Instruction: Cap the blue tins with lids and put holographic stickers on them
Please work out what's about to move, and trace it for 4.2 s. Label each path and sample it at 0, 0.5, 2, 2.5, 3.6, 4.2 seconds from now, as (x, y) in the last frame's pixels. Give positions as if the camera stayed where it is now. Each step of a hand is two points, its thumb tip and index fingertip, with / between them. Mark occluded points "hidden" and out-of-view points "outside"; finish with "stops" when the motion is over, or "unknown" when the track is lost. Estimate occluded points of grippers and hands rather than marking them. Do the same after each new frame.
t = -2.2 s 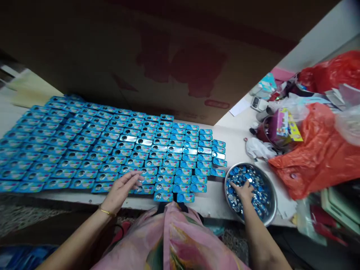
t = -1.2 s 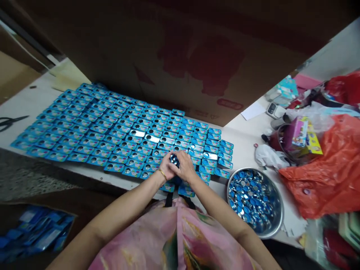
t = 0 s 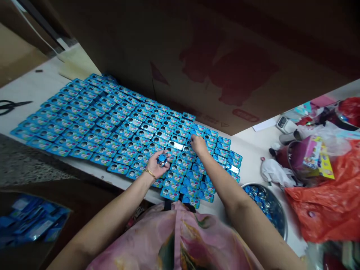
handful of blue and silver lids: (162, 160) (161, 160) (166, 169) (161, 169) (166, 178) (152, 177)
left hand: (164, 152)/(166, 152) (162, 151)/(166, 151) (169, 160)/(171, 161) (164, 159)/(166, 163) (167, 163)/(173, 170) (156, 171)/(162, 167)
right hand: (192, 143)/(191, 140) (186, 143)/(187, 137) (169, 164)/(168, 161) (196, 152)/(194, 150) (169, 169)/(168, 168) unknown

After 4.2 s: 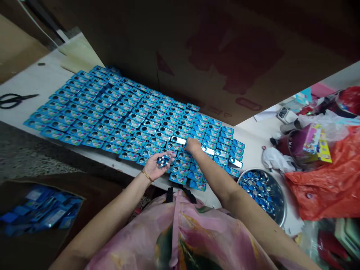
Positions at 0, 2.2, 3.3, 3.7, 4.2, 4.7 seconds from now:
handful of blue and silver lids: (163, 160) (160, 174) (152, 183) (153, 169) (145, 171) (143, 172)
left hand: (166, 155)/(171, 152) (170, 166)/(168, 165) (159, 175)/(159, 172) (162, 168)/(159, 166) (152, 166)/(154, 167) (150, 169)/(150, 169)

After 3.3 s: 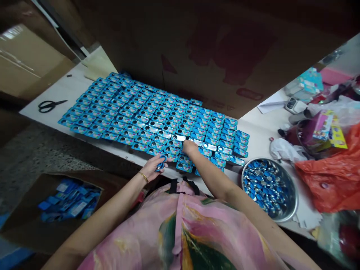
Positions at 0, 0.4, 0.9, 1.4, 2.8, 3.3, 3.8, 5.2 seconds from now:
handful of blue and silver lids: (160, 166) (161, 156) (154, 157) (152, 158) (156, 159) (150, 162) (148, 165) (139, 158)
left hand: (166, 159)/(166, 157) (168, 154)/(166, 154) (160, 153)/(162, 154) (158, 154)/(159, 155) (160, 149)/(164, 153) (155, 151)/(159, 155) (155, 150)/(158, 160) (142, 146)/(147, 149)
right hand: (183, 151)/(184, 144) (173, 153)/(174, 151) (186, 157)/(187, 158) unknown

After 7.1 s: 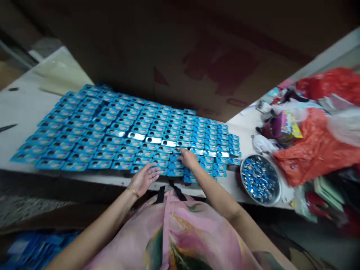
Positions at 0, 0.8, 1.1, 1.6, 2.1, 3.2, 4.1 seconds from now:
handful of blue and silver lids: hidden (258, 177) (262, 171) (178, 157) (170, 161) (164, 154) (150, 159)
left hand: (151, 163)/(156, 163) (190, 156)/(191, 156) (198, 156)/(202, 158) (178, 150)/(182, 152) (172, 151)/(174, 152) (168, 149)/(168, 146) (152, 151)/(152, 148)

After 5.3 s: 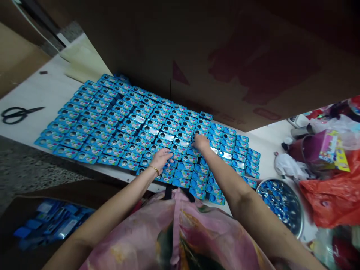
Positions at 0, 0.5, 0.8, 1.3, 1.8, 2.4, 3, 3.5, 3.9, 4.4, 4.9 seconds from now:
handful of blue and silver lids: (168, 161) (172, 156) (172, 152) (175, 151) (175, 146) (180, 144) (178, 138) (185, 142) (178, 141) (178, 140) (178, 137)
left hand: (174, 153)/(172, 152) (176, 148)/(178, 149) (174, 143)/(176, 144) (176, 142)/(178, 143) (178, 140)/(179, 140) (179, 137)/(182, 135) (179, 133)/(182, 134) (186, 133)/(187, 135) (180, 134)/(181, 134) (181, 132)/(183, 131) (182, 130)/(183, 129)
right hand: (192, 145)/(194, 138) (197, 139)/(196, 136) (195, 138)/(196, 133) (177, 153)/(173, 151) (197, 131)/(199, 127) (181, 141)/(176, 140) (198, 126)/(202, 121) (184, 139)/(183, 138) (202, 119)/(203, 115) (193, 120)/(194, 116) (201, 114)/(198, 114)

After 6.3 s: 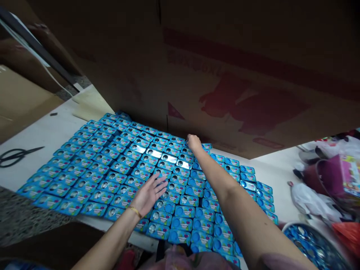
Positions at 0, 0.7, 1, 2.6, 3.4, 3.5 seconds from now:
left hand: (155, 176)/(160, 173) (162, 206)/(163, 200) (172, 208)/(173, 204) (166, 204)/(166, 199) (215, 237)/(214, 223) (222, 235)/(223, 231)
right hand: (189, 142)/(188, 139) (217, 178)/(215, 174) (279, 236)/(277, 229) (176, 198)/(177, 187) unknown

